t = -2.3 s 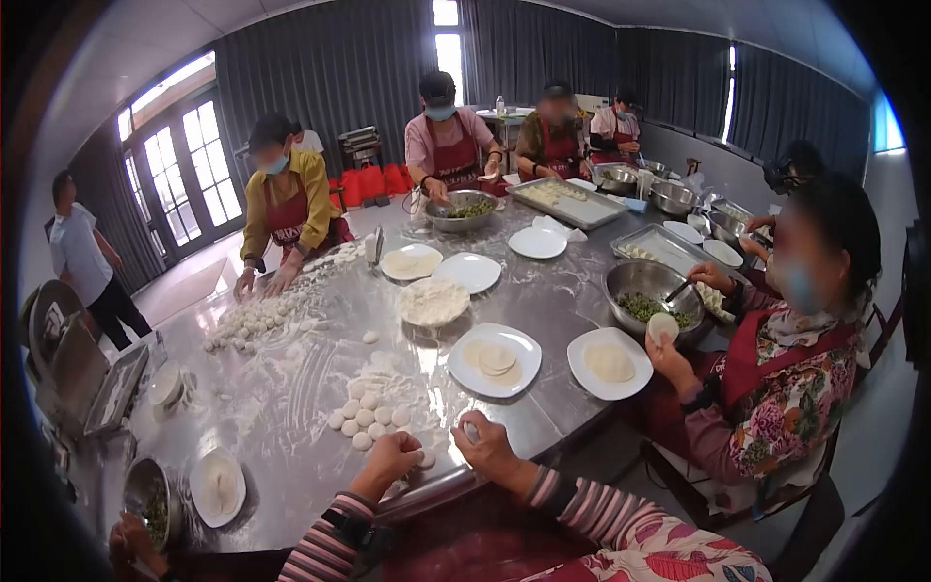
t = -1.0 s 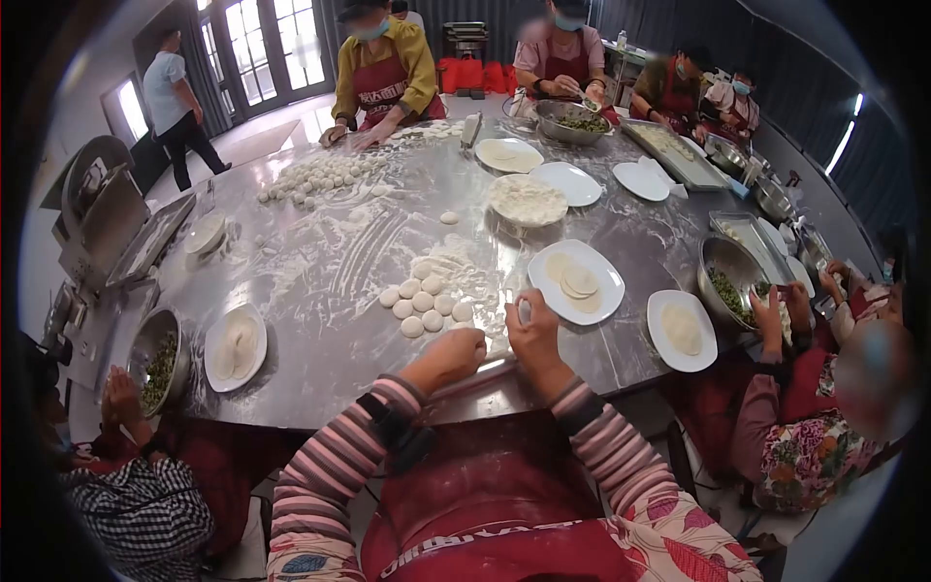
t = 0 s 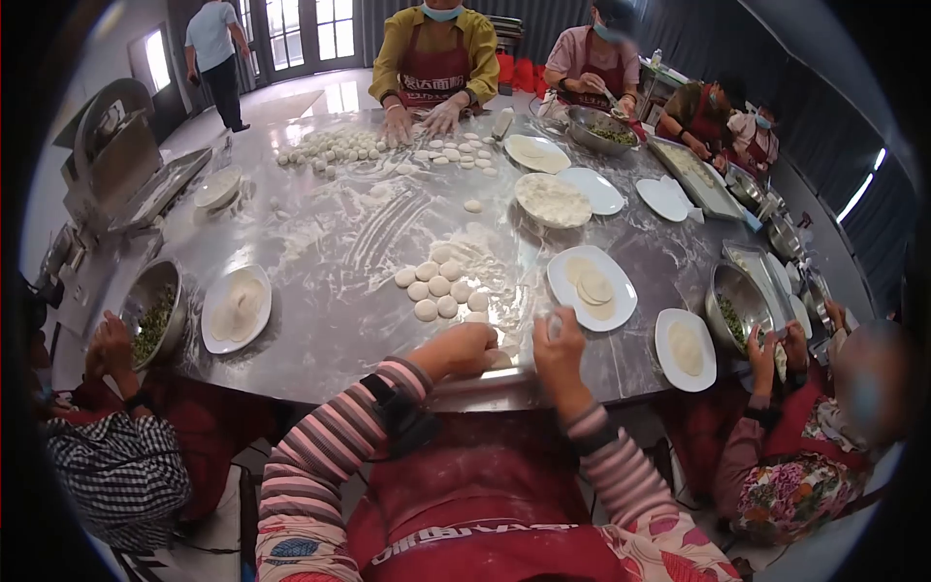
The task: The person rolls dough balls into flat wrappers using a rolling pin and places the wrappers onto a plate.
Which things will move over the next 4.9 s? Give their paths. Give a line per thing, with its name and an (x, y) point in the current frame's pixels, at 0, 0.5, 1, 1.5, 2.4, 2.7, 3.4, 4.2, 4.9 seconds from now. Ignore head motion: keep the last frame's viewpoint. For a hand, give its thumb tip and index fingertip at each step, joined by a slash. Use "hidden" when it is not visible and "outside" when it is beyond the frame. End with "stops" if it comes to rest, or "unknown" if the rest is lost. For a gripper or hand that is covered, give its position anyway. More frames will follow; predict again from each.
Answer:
steel rolling pin with handle: (495, 383) (498, 393) (501, 402) (500, 400) (508, 390) (519, 395) (504, 393) (498, 389) (498, 386)
dough piece: (498, 358) (493, 368) (491, 367) (488, 363) (488, 369) (567, 296) (578, 283) stops
dough piece: (476, 320) (476, 320) (476, 320) (476, 320) (476, 320) (478, 332) (483, 362) stops
left hand: (492, 352)/(490, 352) (482, 357)/(483, 352) (480, 354)/(481, 350) (480, 353)/(477, 349) (488, 354)/(481, 354) (556, 289)/(552, 284) (485, 352)/(481, 342) (486, 360)/(483, 357) (488, 354)/(484, 350)
right hand: (541, 319)/(553, 312) (546, 340)/(559, 335) (549, 356)/(561, 351) (548, 342)/(559, 338) (542, 343)/(555, 338) (550, 358)/(564, 351) (544, 335)/(558, 332) stops

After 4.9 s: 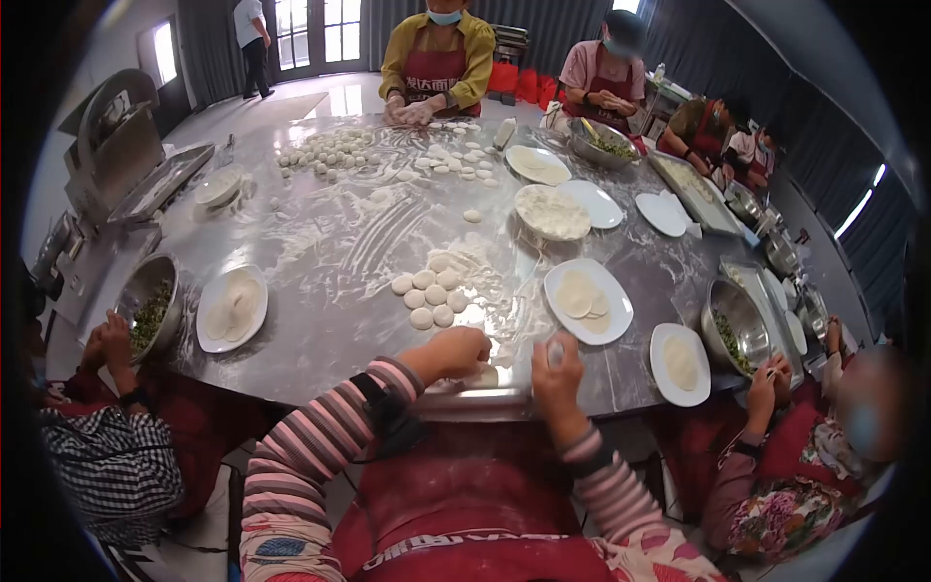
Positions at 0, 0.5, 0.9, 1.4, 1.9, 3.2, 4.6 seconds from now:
steel rolling pin with handle: (492, 397) (489, 370) (492, 381) (491, 375) (495, 373) (505, 411) (489, 389)
dough piece: (483, 375) (485, 356) (495, 367) (489, 358) (498, 358) (501, 369) (608, 311)
left hand: (482, 365)/(479, 360) (481, 353)/(470, 352) (487, 361)/(482, 359) (483, 355)/(479, 350) (490, 356)/(486, 352) (517, 350)/(513, 354) (475, 358)/(476, 357)
right hand: (540, 344)/(552, 341) (526, 306)/(535, 300) (534, 322)/(544, 317) (530, 315)/(542, 308) (530, 315)/(541, 308) (544, 374)/(560, 368) (535, 334)/(545, 331)

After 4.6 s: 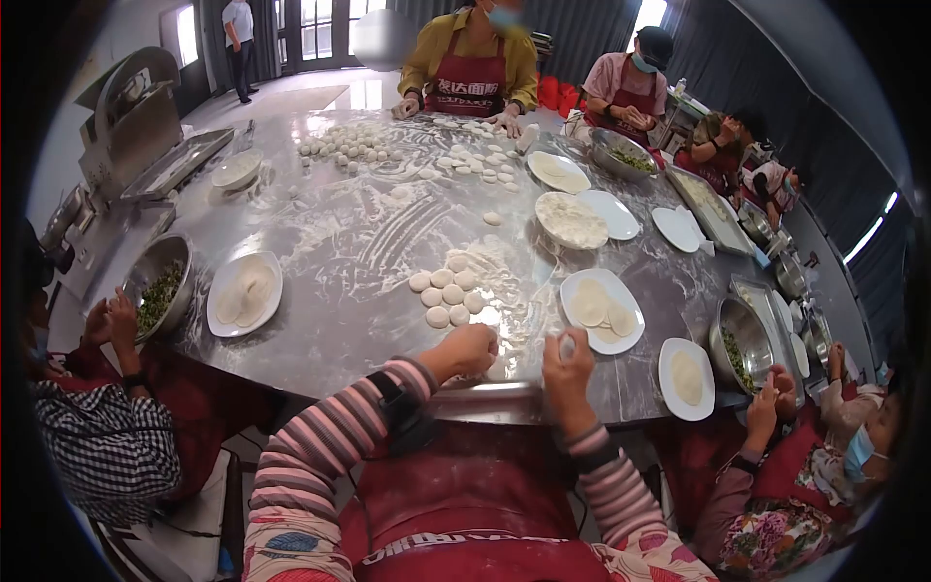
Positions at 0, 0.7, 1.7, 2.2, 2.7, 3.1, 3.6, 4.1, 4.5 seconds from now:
steel rolling pin with handle: (502, 391) (504, 372) (505, 425) (505, 414) (508, 417) (513, 405) (502, 403) (503, 395) (498, 371)
dough piece: hidden hidden (505, 355) (484, 379) (485, 377) (485, 376) (493, 375) (497, 373) (492, 356)
left hand: (489, 360)/(490, 359) (496, 356)/(492, 352) (506, 345)/(500, 341) (490, 371)/(483, 367) (495, 369)/(486, 365) (496, 359)/(484, 358) (493, 355)/(488, 353) (495, 351)/(490, 351) (485, 352)/(483, 351)
right hand: (551, 340)/(561, 337) (542, 313)/(553, 306) (557, 389)/(573, 390) (551, 373)/(564, 368) (560, 370)/(574, 363) (559, 359)/(568, 356) (557, 354)/(570, 351) (553, 344)/(566, 339) (543, 311)/(553, 307)

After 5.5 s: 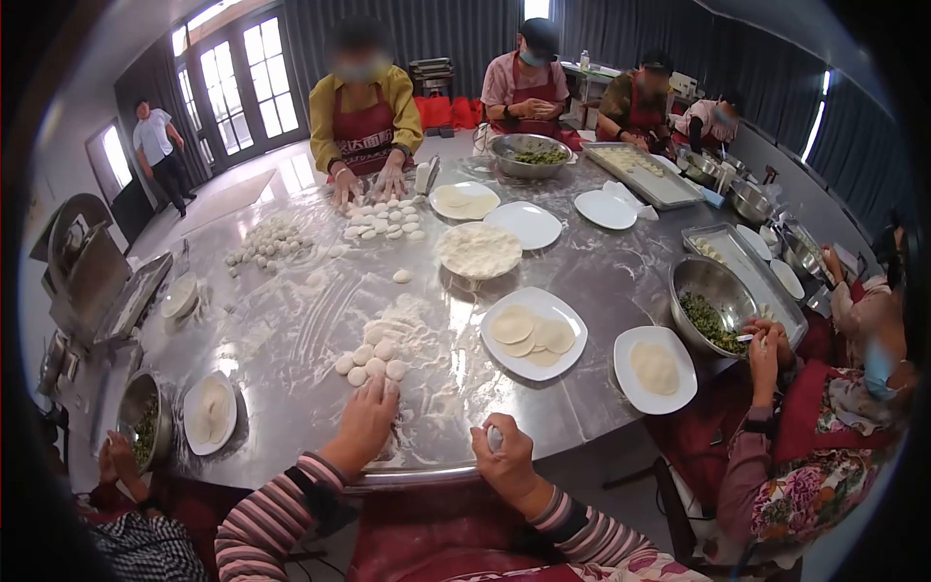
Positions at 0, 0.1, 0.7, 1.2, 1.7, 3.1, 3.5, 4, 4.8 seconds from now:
steel rolling pin with handle: (441, 474) (438, 476) (421, 446) (434, 440) (436, 468) (437, 477) (431, 456) (435, 461) (426, 431)
dough piece: hidden hidden hidden hidden (430, 441) (447, 404) (445, 422) (436, 424) (440, 412)
left hand: (390, 403)/(393, 384) (384, 407)/(385, 395) (422, 421)/(419, 413) (428, 423)/(425, 422) (417, 435)/(419, 430) (424, 407)/(418, 404) (425, 408)/(423, 407) stops
right hand: (476, 432)/(489, 424) (475, 431)/(488, 423) (446, 378)/(455, 374) (457, 375)/(462, 372) (471, 410)/(481, 404) (479, 430)/(485, 425) (463, 394)/(472, 386) (467, 402)/(477, 393) (441, 361)/(451, 352)

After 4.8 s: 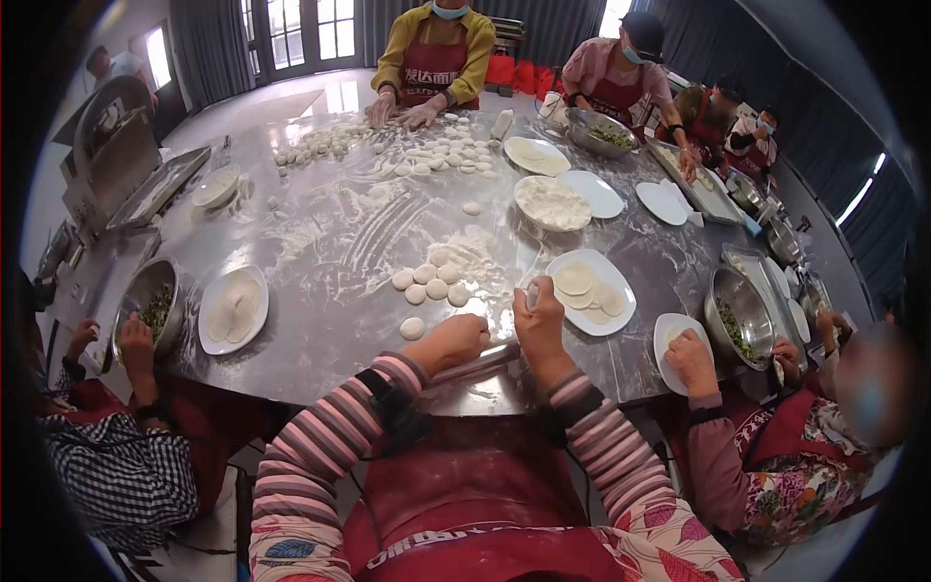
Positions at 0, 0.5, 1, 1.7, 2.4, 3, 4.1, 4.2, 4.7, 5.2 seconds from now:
steel rolling pin with handle: (489, 359) (486, 359) (504, 402) (487, 409) (488, 366) (492, 376) (492, 400) (492, 370) stops
dough piece: (492, 346) (480, 373) (585, 296) stops
dough piece: (412, 329) (412, 329) (412, 329) (412, 329) hidden hidden (479, 372) (481, 357) (489, 353) (487, 352)
left hand: (480, 343)/(482, 340) (475, 347)/(469, 347) (531, 262)/(525, 256) (419, 318)/(410, 311) (478, 353)/(477, 350) (477, 359)/(475, 353) (467, 362)/(463, 360) (474, 361)/(472, 358) (479, 351)/(475, 349) (484, 348)/(479, 346)
right hand: (521, 293)/(533, 286) (521, 297)/(534, 289) (540, 367)/(559, 358) (543, 370)/(558, 365) (526, 306)/(536, 304) (529, 318)/(543, 314) (539, 354)/(553, 345) (530, 311)/(541, 303) (528, 307)/(537, 296) (525, 304)/(536, 294)

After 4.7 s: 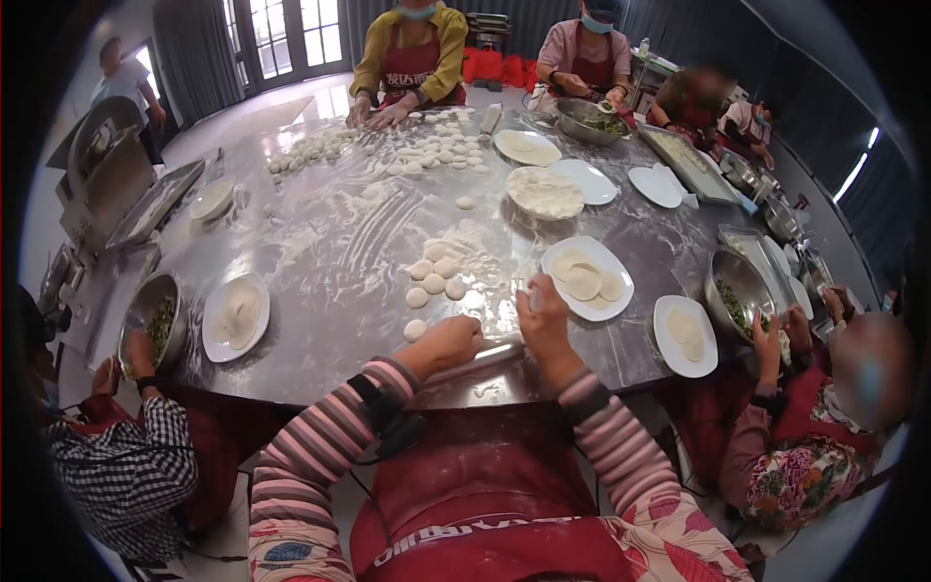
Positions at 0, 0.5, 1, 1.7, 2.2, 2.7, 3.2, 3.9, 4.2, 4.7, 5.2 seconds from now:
steel rolling pin with handle: (492, 354) (491, 352) (491, 351) (498, 388) (511, 387) (503, 394) (490, 367) (494, 367) (494, 392) stops
dough piece: (489, 343) (487, 343) (486, 342) (477, 366) (573, 263) stops
dough piece: (455, 290) (455, 290) (455, 290) (455, 290) (467, 320) (480, 352) (481, 356) stops
left hand: (478, 342)/(474, 340) (483, 338)/(478, 337) (478, 338)/(475, 335) (480, 350)/(473, 351) (482, 287)/(487, 277) (485, 341)/(482, 335) (472, 345)/(469, 342) (476, 349)/(473, 348) (470, 352)/(468, 348) stops
right hand: (523, 294)/(532, 283) (520, 291)/(531, 281) (522, 291)/(533, 283) (540, 340)/(554, 334) (547, 348)/(563, 338) (545, 354)/(561, 346) (529, 309)/(541, 303) (530, 304)/(541, 295) (543, 343)/(555, 334) (541, 336)/(554, 328) (540, 335)/(552, 326)

